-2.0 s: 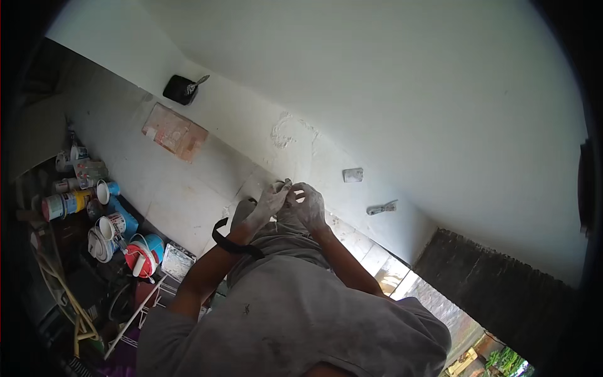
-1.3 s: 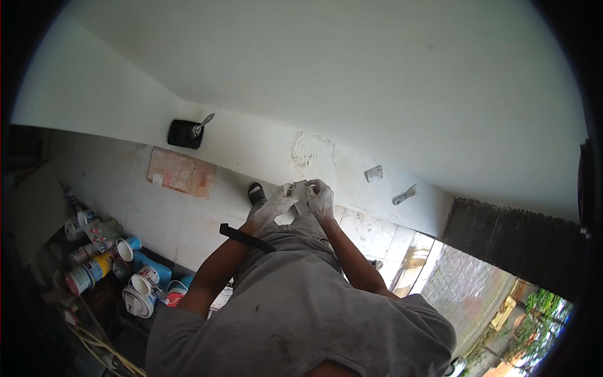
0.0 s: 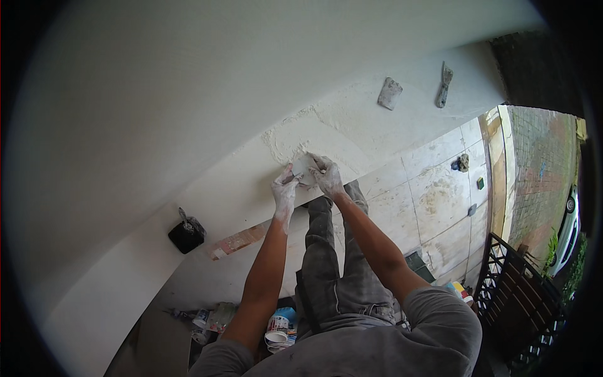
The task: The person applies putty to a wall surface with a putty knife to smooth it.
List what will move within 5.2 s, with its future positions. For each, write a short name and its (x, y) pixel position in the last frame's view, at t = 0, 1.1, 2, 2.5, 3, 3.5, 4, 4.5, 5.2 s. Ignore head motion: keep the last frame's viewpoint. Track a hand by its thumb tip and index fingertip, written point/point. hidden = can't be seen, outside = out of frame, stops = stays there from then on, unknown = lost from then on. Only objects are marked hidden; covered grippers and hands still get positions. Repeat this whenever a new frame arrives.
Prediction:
putty knife with handle: (444, 85) (444, 85) (444, 85) (444, 85) (457, 82) (461, 70) (481, 84) (405, 122) (491, 109)
flat rectangular scraper blade: (389, 93) (389, 93) (389, 93) (389, 93) (389, 93) (386, 96) (381, 97) (349, 141) (350, 146)
flat grey scraper blade: (304, 169) (288, 159) (281, 158) (253, 197) (334, 136) (367, 102) (359, 106) (328, 154) (327, 162)
left hand: (300, 176)/(292, 164) (280, 154)/(282, 154) (276, 153)/(275, 150) (249, 190)/(246, 186) (332, 121)/(334, 127) (378, 105)/(362, 102) (368, 113)/(361, 112) (335, 156)/(328, 162) (333, 165)/(328, 172)
right hand: (311, 169)/(310, 154) (291, 157)/(294, 161) (310, 149)/(324, 128) (431, 88)/(448, 88) (444, 88)/(454, 85) (448, 70)/(454, 70) (472, 89)/(475, 88) (400, 139)/(404, 131) (488, 113)/(484, 115)

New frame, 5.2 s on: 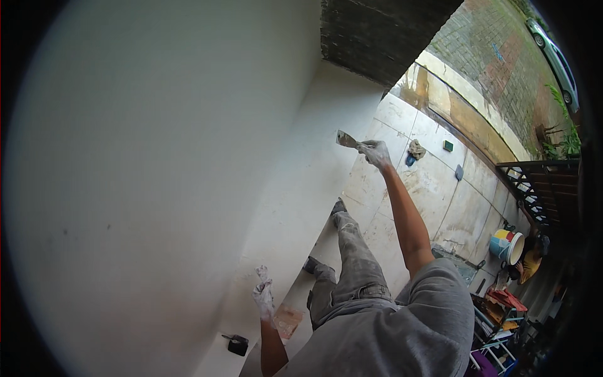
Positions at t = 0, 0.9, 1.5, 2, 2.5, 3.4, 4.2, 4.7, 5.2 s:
putty knife with handle: (354, 143) (342, 118) (255, 270) (243, 274) (248, 273) (247, 276) (253, 263) (249, 265) (248, 266)
flat rectangular scraper blade: (263, 274) (283, 270) (275, 325) (277, 348) (281, 332) (286, 332) (289, 335) stops
flat grey scraper blade: (264, 284) (283, 285) (282, 330) (288, 348) (292, 334) (296, 335) (300, 338) stops
left hand: (269, 282)/(267, 289) (290, 281)/(290, 285) (285, 325)/(286, 330) (287, 345)/(290, 348) (293, 330)/(295, 333) (297, 331)/(299, 334) (302, 334)/(303, 337) stops
right hand: (358, 146)/(360, 146) (343, 122)/(341, 119) (259, 273)/(257, 260) (252, 272)/(243, 265) (255, 269)/(248, 267) (256, 278)/(245, 275) (250, 271)/(240, 265) (249, 274)/(239, 273) (267, 278)/(258, 282)

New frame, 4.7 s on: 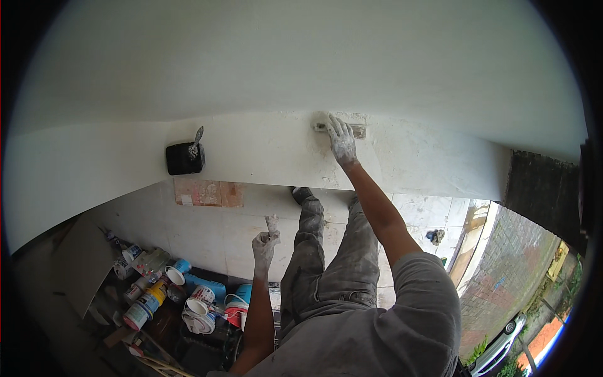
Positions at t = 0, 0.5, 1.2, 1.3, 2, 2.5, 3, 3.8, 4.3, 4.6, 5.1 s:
putty knife with handle: (343, 129) (337, 127) (347, 128) (360, 131) (413, 172) (468, 173) (464, 166) (404, 147) (412, 131) (340, 136) (365, 129)
flat rectangular scraper blade: (271, 223) (267, 227) (270, 212) (275, 203) (343, 170) (368, 175) (357, 187) (346, 200) (290, 217) (253, 213) (243, 228)
flat grey scraper blade: (270, 236) (265, 240) (269, 224) (273, 216) (335, 184) hidden hidden hidden hidden hidden hidden
left hand: (278, 234)/(273, 240) (273, 237)/(269, 241) (276, 224)/(271, 230) (280, 215)/(274, 222) (338, 179)/(332, 184) (365, 182)/(359, 187) (354, 195)/(348, 200) (343, 208)/(338, 216) (287, 224)/(283, 233) (253, 218)/(250, 225) (243, 235)/(241, 241)
right hand: (332, 133)/(329, 119) (328, 157)/(320, 147) (341, 133)/(345, 122) (352, 132)/(359, 136) (419, 181)/(411, 181) (470, 179)/(463, 180) (463, 166)/(464, 169) (400, 163)/(408, 152) (396, 134)/(407, 132) (332, 152)/(346, 136) (363, 139)/(368, 132)

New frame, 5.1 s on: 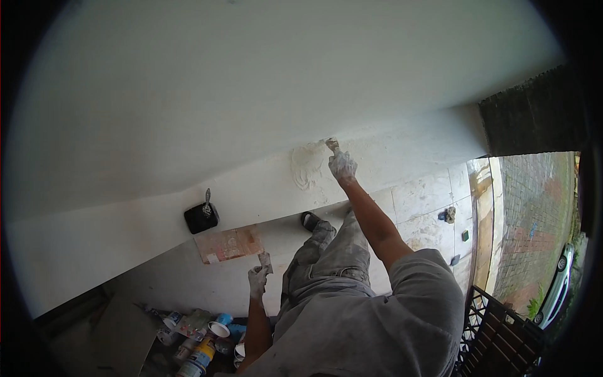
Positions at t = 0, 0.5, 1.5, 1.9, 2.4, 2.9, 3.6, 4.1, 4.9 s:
putty knife with handle: (334, 149) (332, 148) (323, 150) (318, 156) (312, 154) (306, 154) (300, 168) (291, 163) (282, 168)
flat rectangular scraper blade: (265, 260) (259, 257) (259, 248) (258, 245) (262, 248) (262, 247) (264, 251) (265, 256) (268, 259)
left hand: (266, 265)/(266, 271) (260, 261)/(260, 267) (261, 255)/(263, 259) (259, 252)/(261, 257) (264, 253)/(264, 260) (265, 253)/(266, 260) (267, 256)/(268, 262) (268, 261)/(269, 267) (271, 264)/(272, 270)
right hand: (334, 158)/(337, 150) (327, 153)/(328, 145) (321, 157)/(321, 150) (316, 164)/(317, 158) (310, 160)/(311, 154) (302, 160)/(305, 159) (297, 176)/(299, 171) (289, 172)/(289, 165) (278, 177)/(279, 169)

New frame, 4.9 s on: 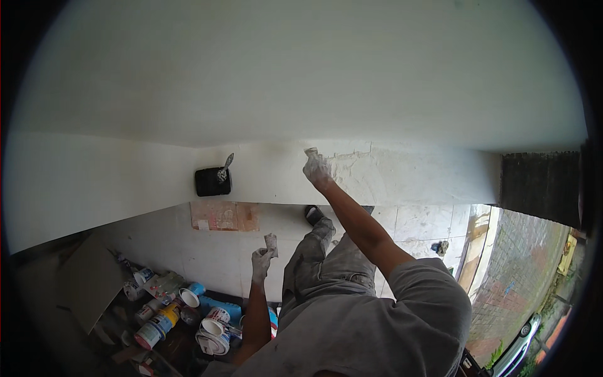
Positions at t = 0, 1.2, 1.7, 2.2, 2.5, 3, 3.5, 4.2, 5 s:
putty knife with handle: (313, 156) (298, 151) (324, 154) (403, 189) (418, 196) (434, 207) (434, 225) (435, 168) (447, 172)
flat rectangular scraper blade: (271, 243) (277, 251) (289, 258) (308, 183) (274, 162) stops
left hand: (272, 249)/(272, 255) (281, 254)/(283, 261) (295, 263)/(296, 267) (308, 193)/(302, 196) (277, 171)/(262, 168) (354, 163)/(345, 144) (398, 173)/(396, 154) (410, 167)/(409, 152) (420, 170)/(427, 161)
right hand: (307, 163)/(310, 155) (303, 155)/(304, 148) (330, 155)/(333, 153) (405, 198)/(408, 193) (420, 207)/(423, 203) (431, 218)/(435, 214) (430, 235)/(432, 232) (432, 181)/(437, 176) (443, 180)/(445, 179)

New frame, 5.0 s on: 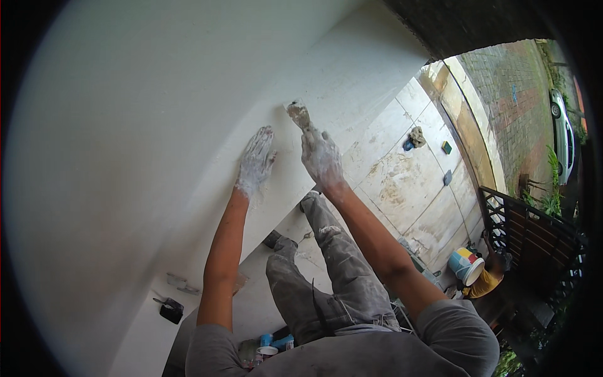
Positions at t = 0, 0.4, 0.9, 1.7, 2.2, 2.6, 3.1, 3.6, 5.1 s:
putty knife with handle: (302, 122) (280, 181) (260, 179) (326, 170) (294, 177) (289, 179) (282, 200) (267, 256) (204, 359)
left hand: (273, 154)/(270, 134) (253, 209)/(232, 192) (256, 216)/(229, 192) (261, 199)/(242, 178) (263, 178)/(267, 161) (265, 178)/(270, 160) (233, 199)/(241, 178) (232, 294)/(238, 291) (259, 361)/(260, 356)
right hand: (305, 142)/(310, 132) (289, 194)/(294, 179) (253, 200)/(264, 187) (335, 171)/(339, 179) (305, 177)/(315, 177) (299, 178)/(308, 174) (294, 201)/(298, 202) (280, 262)/(290, 267) (205, 361)/(210, 358)

